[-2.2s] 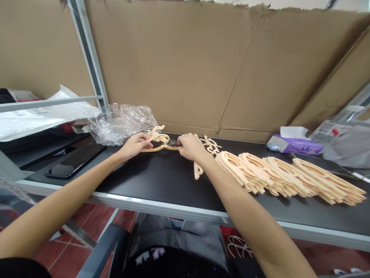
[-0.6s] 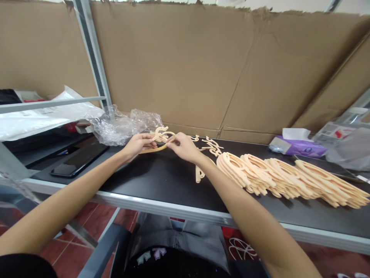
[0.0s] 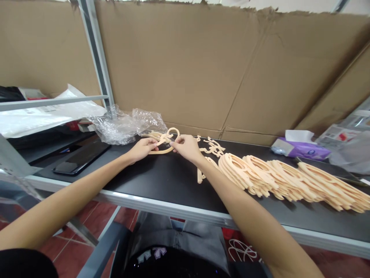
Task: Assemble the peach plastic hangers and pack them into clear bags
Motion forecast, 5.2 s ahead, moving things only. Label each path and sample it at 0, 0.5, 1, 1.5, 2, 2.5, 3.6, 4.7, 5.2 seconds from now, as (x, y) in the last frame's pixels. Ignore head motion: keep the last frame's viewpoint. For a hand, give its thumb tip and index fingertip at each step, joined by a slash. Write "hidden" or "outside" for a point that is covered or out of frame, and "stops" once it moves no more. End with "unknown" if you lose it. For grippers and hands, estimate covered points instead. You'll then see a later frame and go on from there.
peach plastic hanger: (172, 146) (181, 153) (185, 150) (190, 149) (189, 148) (194, 146) (193, 148) (190, 144) (189, 144)
left hand: (159, 145)/(158, 150) (159, 145)/(159, 146) (154, 143)/(154, 143) (156, 144)/(155, 147) (163, 147)/(161, 150) (159, 143)/(158, 145) (159, 150)/(162, 150) (161, 153)/(163, 155) (161, 153)/(160, 155)
right hand: (171, 144)/(173, 146) (163, 154)/(163, 154) (170, 149)/(168, 148) (169, 142)/(171, 144) (165, 147)/(165, 145) (169, 145)/(173, 147) (170, 152)/(166, 151) (167, 154)/(164, 155) (166, 155)/(163, 156)

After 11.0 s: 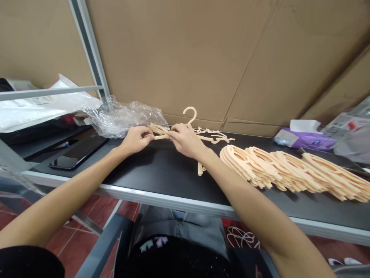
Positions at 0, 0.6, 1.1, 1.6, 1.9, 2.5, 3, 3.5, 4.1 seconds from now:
peach plastic hanger: (188, 128) (175, 125) (167, 120) (158, 122) (154, 121) (158, 128) (174, 124) (181, 118) (181, 119)
left hand: (152, 137)/(153, 139) (142, 133)/(142, 138) (148, 127)/(144, 137) (153, 131)/(150, 135) (151, 130)/(147, 135) (154, 136)/(151, 139) (158, 136)/(158, 133) (154, 131)/(146, 135) (156, 137)/(149, 131)
right hand: (171, 136)/(166, 136) (188, 133)/(187, 130) (180, 133)/(179, 136) (183, 131)/(182, 128) (186, 130)/(186, 128) (174, 142)/(172, 130) (181, 135)/(180, 139) (190, 127)/(188, 131) (193, 127)/(188, 130)

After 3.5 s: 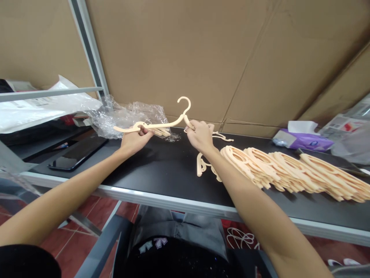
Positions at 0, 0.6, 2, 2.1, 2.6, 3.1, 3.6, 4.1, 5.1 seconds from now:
peach plastic hanger: (180, 119) (180, 120) (185, 116) (189, 114) (191, 112) (197, 104) (195, 105) (190, 111) (186, 117)
clear plastic bag: (148, 116) (148, 116) (148, 116) (148, 116) (168, 133) (151, 115) (103, 79) (122, 111) (122, 114)
left hand: (153, 132)/(145, 136) (155, 138)/(148, 132) (145, 121)/(141, 125) (149, 125)/(146, 130) (160, 146)/(157, 139) (146, 116)/(145, 117) (102, 98)/(102, 98) (113, 115)/(112, 112) (132, 116)/(135, 106)
right hand: (189, 128)/(188, 132) (192, 128)/(187, 131) (195, 127)/(191, 130) (198, 127)/(194, 129) (199, 124)/(194, 125) (204, 117)/(200, 115) (202, 118)/(198, 116) (199, 123)/(194, 124) (197, 128)/(192, 129)

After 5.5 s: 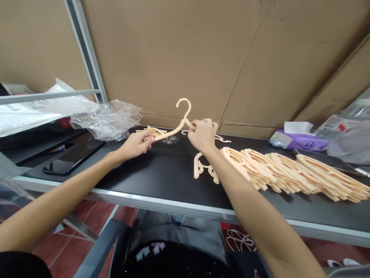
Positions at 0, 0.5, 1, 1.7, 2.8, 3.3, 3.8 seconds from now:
peach plastic hanger: (183, 122) (187, 135) (189, 142) (186, 140) (190, 142) (187, 141) (182, 139)
left hand: (154, 138)/(153, 142) (154, 143)/(155, 148) (153, 146)/(155, 151) (155, 146)/(152, 151) (155, 147)/(155, 148) (154, 151)/(152, 154) (152, 157)/(149, 160)
right hand: (192, 130)/(189, 126) (163, 143)/(162, 144) (161, 147)/(161, 149) (159, 147)/(161, 149) (162, 147)/(161, 149) (160, 151)/(160, 153) (158, 155)/(158, 158)

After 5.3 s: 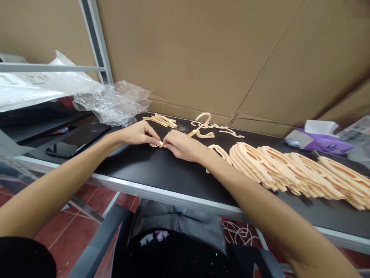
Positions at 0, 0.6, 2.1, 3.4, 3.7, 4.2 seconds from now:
peach plastic hanger: (195, 132) (195, 134) (197, 134) (198, 107) (206, 106) (198, 111)
left hand: (159, 146)/(160, 145) (157, 145)/(157, 146) (159, 142)/(157, 148) (157, 123)/(154, 121) (165, 137)/(162, 138) (165, 132)/(160, 125)
right hand: (165, 145)/(165, 149) (165, 145)/(165, 149) (168, 142)/(168, 146) (209, 102)/(201, 107) (218, 103)/(210, 107) (210, 106)/(205, 107)

